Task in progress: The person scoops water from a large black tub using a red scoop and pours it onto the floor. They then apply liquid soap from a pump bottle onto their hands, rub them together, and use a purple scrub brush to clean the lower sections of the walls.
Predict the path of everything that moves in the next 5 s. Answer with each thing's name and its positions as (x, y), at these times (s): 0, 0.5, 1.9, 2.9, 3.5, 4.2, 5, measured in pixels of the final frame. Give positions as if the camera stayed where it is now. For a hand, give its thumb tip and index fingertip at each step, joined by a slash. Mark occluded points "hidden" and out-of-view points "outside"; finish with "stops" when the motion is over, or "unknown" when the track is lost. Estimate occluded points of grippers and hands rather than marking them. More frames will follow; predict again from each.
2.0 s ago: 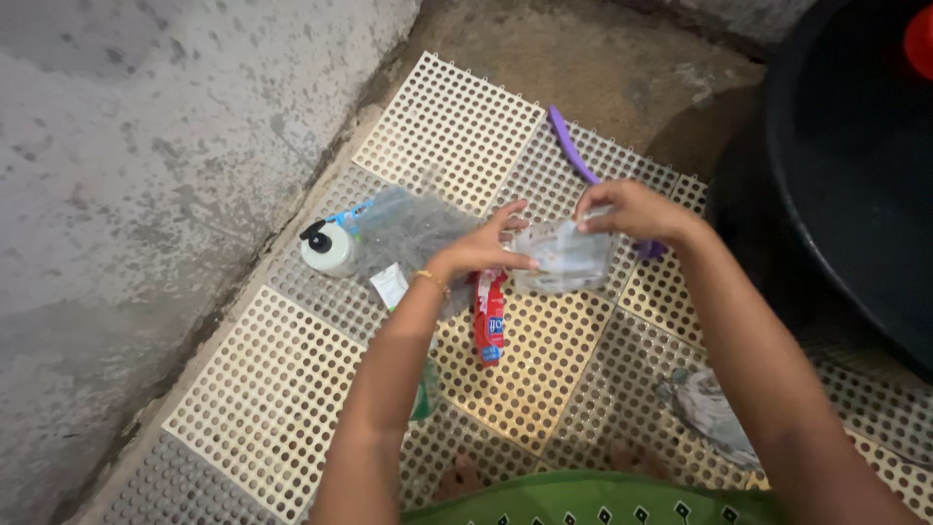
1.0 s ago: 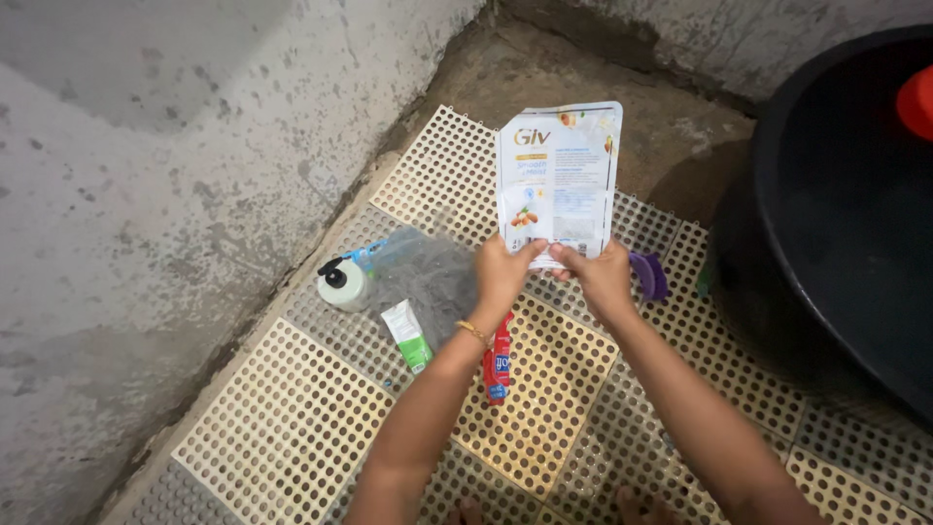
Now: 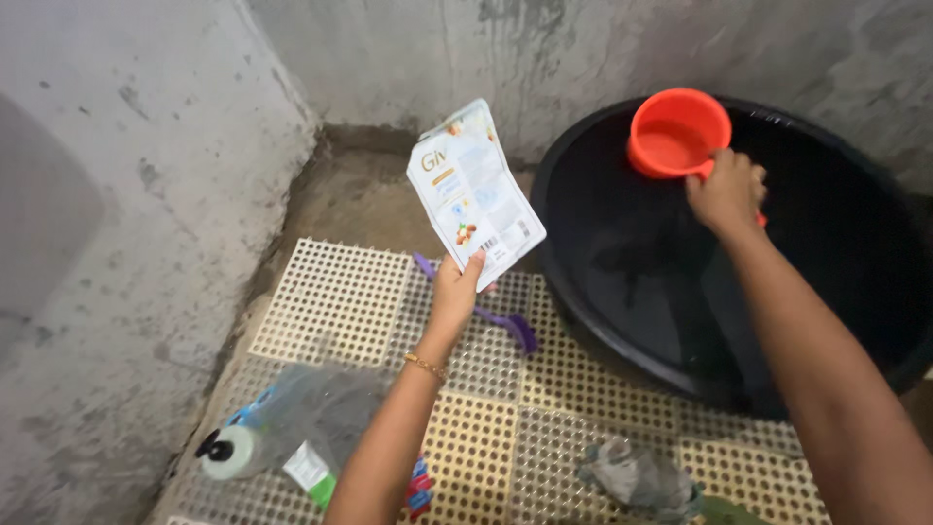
white Giv soap refill pouch: (475, 194) (485, 209) (372, 294) (482, 307) (484, 316) (492, 348) (493, 397)
red plastic water scoop: (679, 136) (706, 143) (461, 350) (396, 399) stops
left hand: (478, 255)/(483, 249) (483, 259)/(482, 249) (391, 339)/(383, 326) (462, 331)/(474, 345) (450, 331)/(461, 344) (471, 343)/(467, 357) (468, 368)/(460, 383)
right hand: (684, 178)/(707, 153) (720, 204)/(718, 183) (528, 379)/(525, 366) (496, 304)/(486, 310) (503, 303)/(499, 324) (491, 336)/(493, 331) (518, 360)/(506, 334)

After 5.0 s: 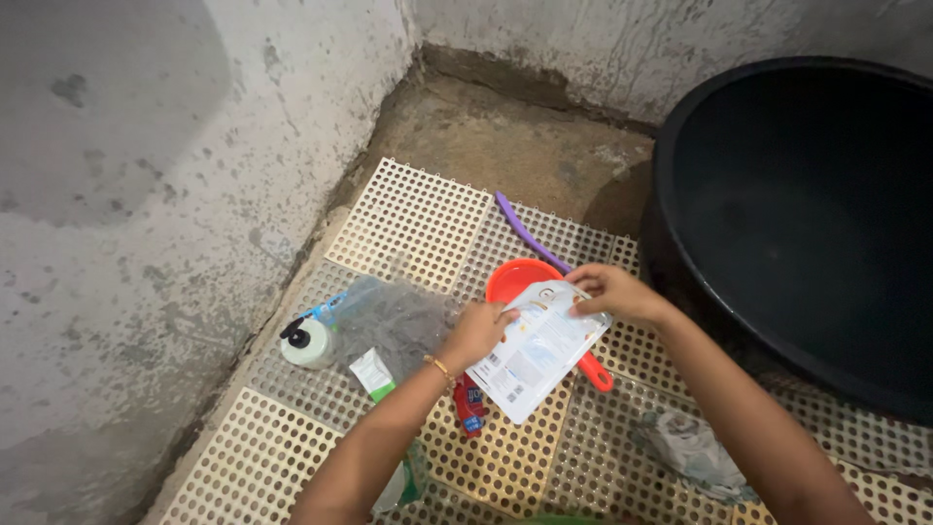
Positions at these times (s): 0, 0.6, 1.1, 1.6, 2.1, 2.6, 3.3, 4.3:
white Giv soap refill pouch: (536, 347) (522, 367) (524, 382) (521, 383) (501, 251) (520, 236) (511, 261) (508, 354)
left hand: (518, 313)/(505, 327) (526, 318)/(513, 328) (527, 325)/(521, 322) (523, 302)/(523, 317) (478, 298)/(479, 294) (513, 282)/(517, 281) (522, 314)/(525, 328) (510, 319)/(507, 293)
right hand: (571, 316)/(561, 289) (534, 342)/(534, 327) (534, 326)/(538, 331) (531, 310)/(540, 340) (560, 264)/(551, 263) (525, 286)/(508, 283) (534, 282)/(524, 283) (547, 297)/(546, 306)

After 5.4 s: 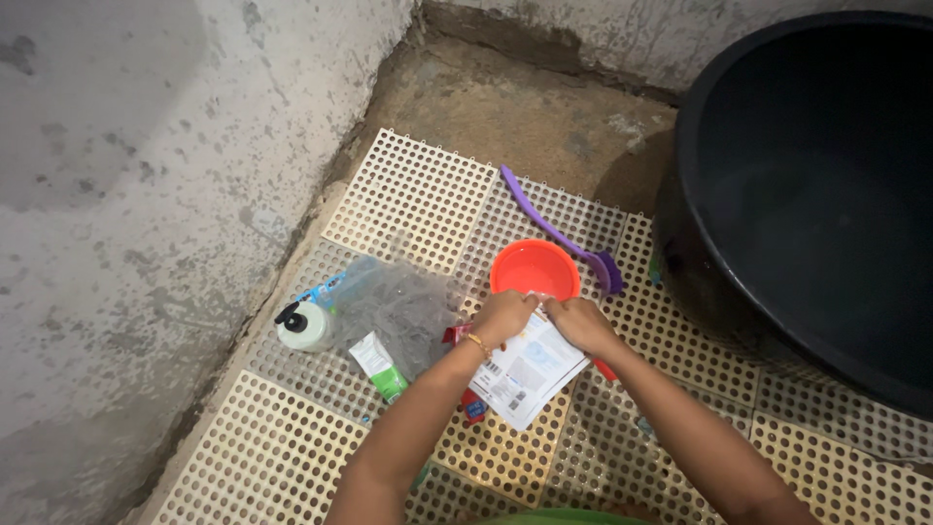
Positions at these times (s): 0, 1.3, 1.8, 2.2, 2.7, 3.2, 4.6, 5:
white Giv soap refill pouch: (526, 362) (437, 212) stops
red plastic water scoop: (535, 274) (529, 282) (522, 276) (516, 293) stops
red detergent sachet: (471, 391) (471, 391) (471, 391) (471, 391) (427, 291) (509, 267) (537, 288) (519, 307)
left hand: (536, 295)/(523, 321) (510, 290)/(491, 261) (507, 289)/(497, 271) (463, 340)/(450, 318) (424, 270)/(419, 261) (482, 282)/(476, 268) (507, 295)/(504, 305) (503, 309)/(487, 320)
right hand: (545, 296)/(551, 329) (527, 286)/(514, 272) (514, 299)/(511, 275) (521, 285)/(519, 269) (523, 279)/(523, 275) (508, 272)/(500, 273) (519, 311)/(516, 297) (540, 293)/(533, 297)

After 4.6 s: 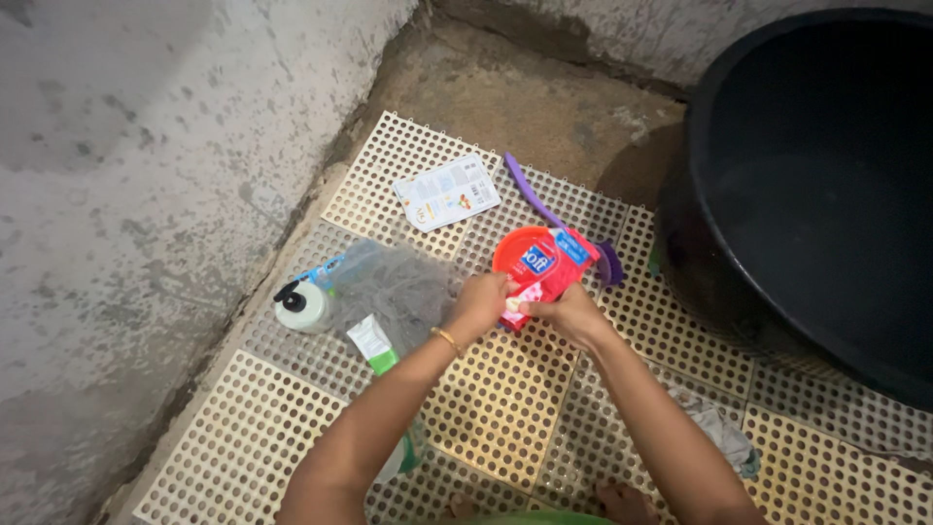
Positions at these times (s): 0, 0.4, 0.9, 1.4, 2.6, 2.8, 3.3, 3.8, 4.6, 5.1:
red detergent sachet: (547, 273) (528, 293) (529, 305) (529, 323) (463, 284) stops
white soap bottle with black pump: (302, 306) (302, 306) (302, 306) (302, 306) (317, 310) (320, 311) (321, 313) (446, 315) (508, 354) (505, 346)
left hand: (515, 282)/(510, 292) (510, 295)/(494, 306) (531, 277)/(522, 287) (540, 293)/(534, 295) (317, 290)/(308, 281) (309, 289)/(304, 287) (304, 293)/(306, 303) (444, 297)/(443, 301) (518, 338)/(508, 334) (515, 338)/(510, 334)
right hand: (527, 297)/(524, 284) (548, 281)/(541, 285) (543, 286)/(543, 297) (545, 284)/(544, 294) (534, 283)/(529, 258) (530, 284)/(525, 259) (535, 256)/(534, 265) (511, 299)/(499, 309) (522, 319)/(515, 326) (561, 256)/(554, 261)

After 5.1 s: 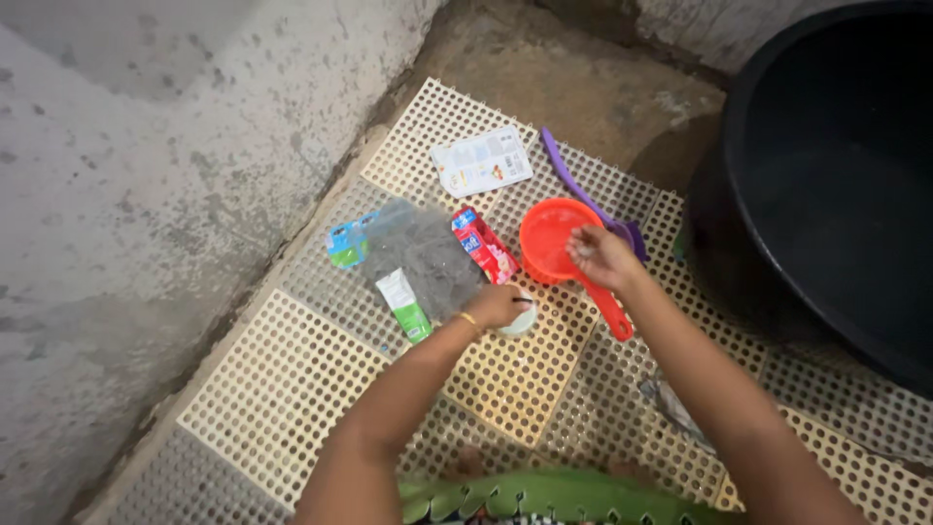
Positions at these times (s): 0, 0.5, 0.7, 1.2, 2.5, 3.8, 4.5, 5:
red plastic water scoop: (560, 241) (560, 241) (560, 241) (560, 241) (567, 241) outside outside outside
white soap bottle with black pump: (518, 315) (368, 231) (339, 249) (340, 265) (340, 265) hidden hidden hidden
left hand: (529, 310)/(525, 305) (369, 220)/(368, 224) (334, 233)/(339, 242) (443, 234)/(428, 209) (530, 251)/(520, 224) outside outside outside
right hand: (582, 232)/(575, 237) (558, 231)/(550, 235) (560, 231)/(551, 240) (567, 227)/(557, 235) (589, 254)/(602, 238) outside outside outside

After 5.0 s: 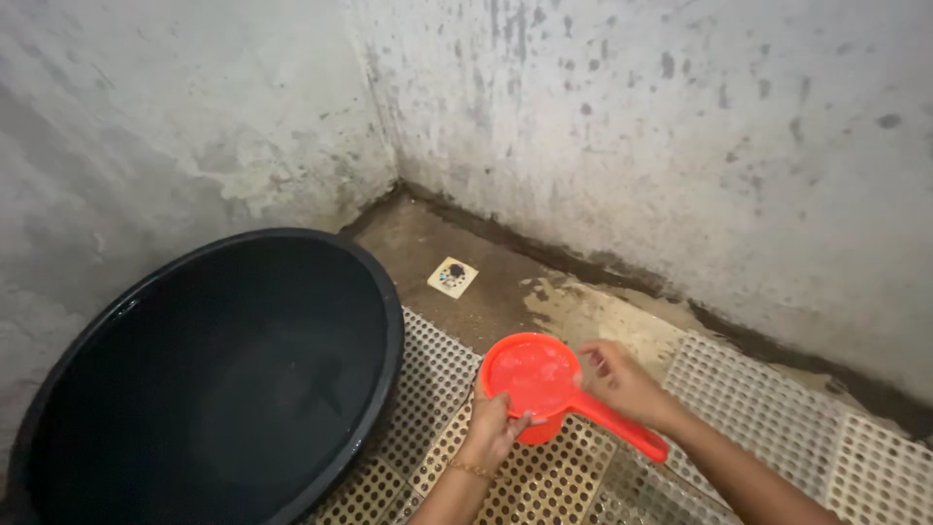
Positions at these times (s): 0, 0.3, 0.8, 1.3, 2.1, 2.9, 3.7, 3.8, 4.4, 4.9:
red plastic water scoop: (532, 382) (533, 367) (516, 336) (502, 244) (552, 333) (647, 322) outside outside outside outside
left hand: (507, 400)/(492, 364) (511, 377)/(497, 339) (477, 342)/(475, 327) (477, 317)/(476, 307) (504, 302)/(509, 297) (574, 308)/(577, 303) (797, 393)/(801, 386) (819, 414)/(822, 407) (820, 430)/(820, 420) (827, 450)/(830, 449)
right hand: (580, 387)/(582, 358) (587, 414)/(569, 374) (556, 368)/(542, 338) (534, 263)/(522, 238) (603, 353)/(572, 319) (676, 351)/(670, 319) outside outside outside outside

